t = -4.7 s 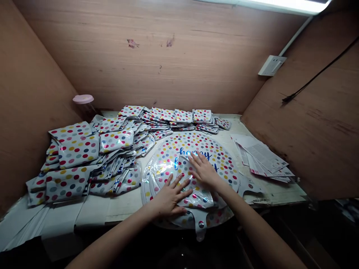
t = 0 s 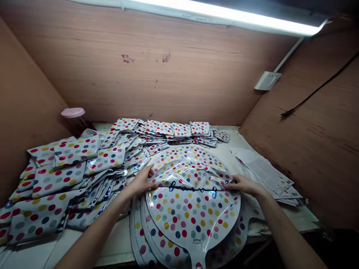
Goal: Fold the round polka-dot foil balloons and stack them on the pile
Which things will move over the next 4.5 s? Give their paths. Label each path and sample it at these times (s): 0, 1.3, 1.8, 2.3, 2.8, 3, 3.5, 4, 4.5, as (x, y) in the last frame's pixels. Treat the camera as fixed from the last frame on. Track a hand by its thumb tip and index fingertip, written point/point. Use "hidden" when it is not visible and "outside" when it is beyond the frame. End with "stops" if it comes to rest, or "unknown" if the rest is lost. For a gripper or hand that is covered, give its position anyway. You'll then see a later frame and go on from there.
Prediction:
polka-dot foil balloon: (191, 175) (192, 162) (193, 152) (192, 148) (224, 225) (189, 237) (182, 207) (175, 194) (179, 200)
left hand: (158, 185)/(156, 167) (158, 157)/(158, 158) (181, 155)/(183, 147) (201, 149)/(198, 147) (192, 193)/(202, 188) (179, 230)/(187, 229) (168, 210)/(169, 204) (167, 198)/(162, 187) (185, 224)/(180, 198)
right hand: (221, 182)/(224, 182) (226, 162)/(224, 164) (217, 151)/(216, 151) (204, 172)/(205, 166) unknown

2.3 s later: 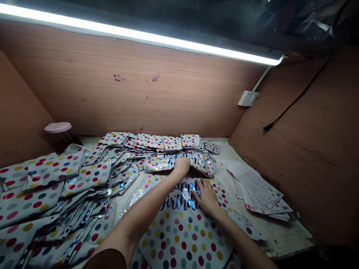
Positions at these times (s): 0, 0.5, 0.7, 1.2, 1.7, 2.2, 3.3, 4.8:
polka-dot foil balloon: (181, 163) (201, 249) (175, 266) (169, 229) (162, 214) (167, 222) (165, 233) (35, 174)
left hand: (191, 163)/(188, 160) (176, 216)/(186, 210) (165, 261)/(174, 259) (154, 236)/(156, 227) (155, 220)/(150, 208) (172, 253)/(169, 220) (164, 226)/(159, 228) (68, 169)/(59, 165)

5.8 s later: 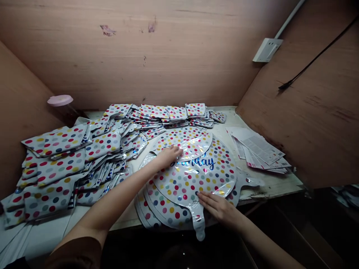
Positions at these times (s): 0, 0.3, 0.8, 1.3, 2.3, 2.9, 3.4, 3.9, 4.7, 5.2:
polka-dot foil balloon: (192, 168) (192, 171) (191, 175) (188, 174) (184, 156) (188, 157) (184, 154) (185, 139) (188, 113) (207, 180)
left hand: (177, 159)/(183, 151) (174, 166)/(179, 158) (176, 152)/(176, 147) (187, 222)/(190, 207) (179, 179)/(179, 163) (178, 176)/(170, 156) (147, 161)/(155, 159) (152, 138)/(154, 136) (189, 117)/(185, 117) (185, 164)/(193, 163)
right hand: (210, 206)/(196, 202) (204, 214)/(198, 217) (201, 219)/(203, 219) (202, 209)/(207, 205) (197, 159)/(200, 148) (212, 163)/(209, 159) (224, 165)/(219, 163) (211, 134)/(211, 136) (197, 163)/(197, 151) unknown

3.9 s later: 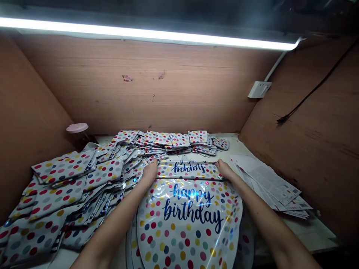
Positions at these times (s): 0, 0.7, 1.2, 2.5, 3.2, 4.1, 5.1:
polka-dot foil balloon: (188, 169) (190, 145) (208, 225) (182, 208) (175, 201) (169, 206) (82, 158)
left hand: (154, 166)/(156, 163) (192, 147)/(188, 147) (186, 204)/(195, 203) (167, 215)/(169, 204) (177, 243)/(179, 207) (165, 205)/(162, 202) (84, 162)/(81, 156)
right hand: (215, 164)/(215, 165) (200, 198)/(200, 183) unknown

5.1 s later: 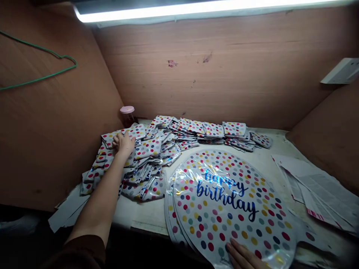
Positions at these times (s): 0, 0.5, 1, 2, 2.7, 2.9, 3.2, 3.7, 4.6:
polka-dot foil balloon: (229, 202) (225, 193) (222, 191) (217, 175) (222, 173) (219, 173) (222, 164) (218, 157) (217, 155)
left hand: (134, 136)/(132, 131) (207, 228)/(208, 200) (219, 226)/(219, 227) (214, 203)/(213, 181) (212, 194)/(210, 171) (191, 178)/(197, 169) (186, 152)/(186, 154) (227, 174)/(229, 161) (230, 162)/(227, 157)

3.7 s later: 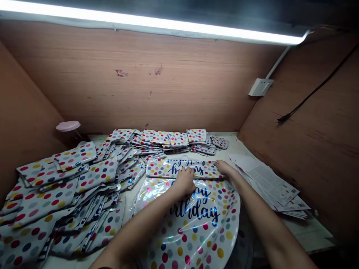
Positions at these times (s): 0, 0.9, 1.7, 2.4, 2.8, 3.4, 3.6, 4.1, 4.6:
polka-dot foil balloon: (185, 168) (183, 167) (189, 237) (175, 203) (173, 208) (177, 222) (178, 231) (169, 211) (163, 211)
left hand: (193, 185)/(195, 171) (195, 173)/(192, 167) (177, 240)/(188, 241) (163, 223)/(160, 210) (168, 232)/(161, 211) (169, 246)/(179, 225) (160, 242)/(174, 237) (159, 221)/(155, 202) (164, 212)/(159, 211)

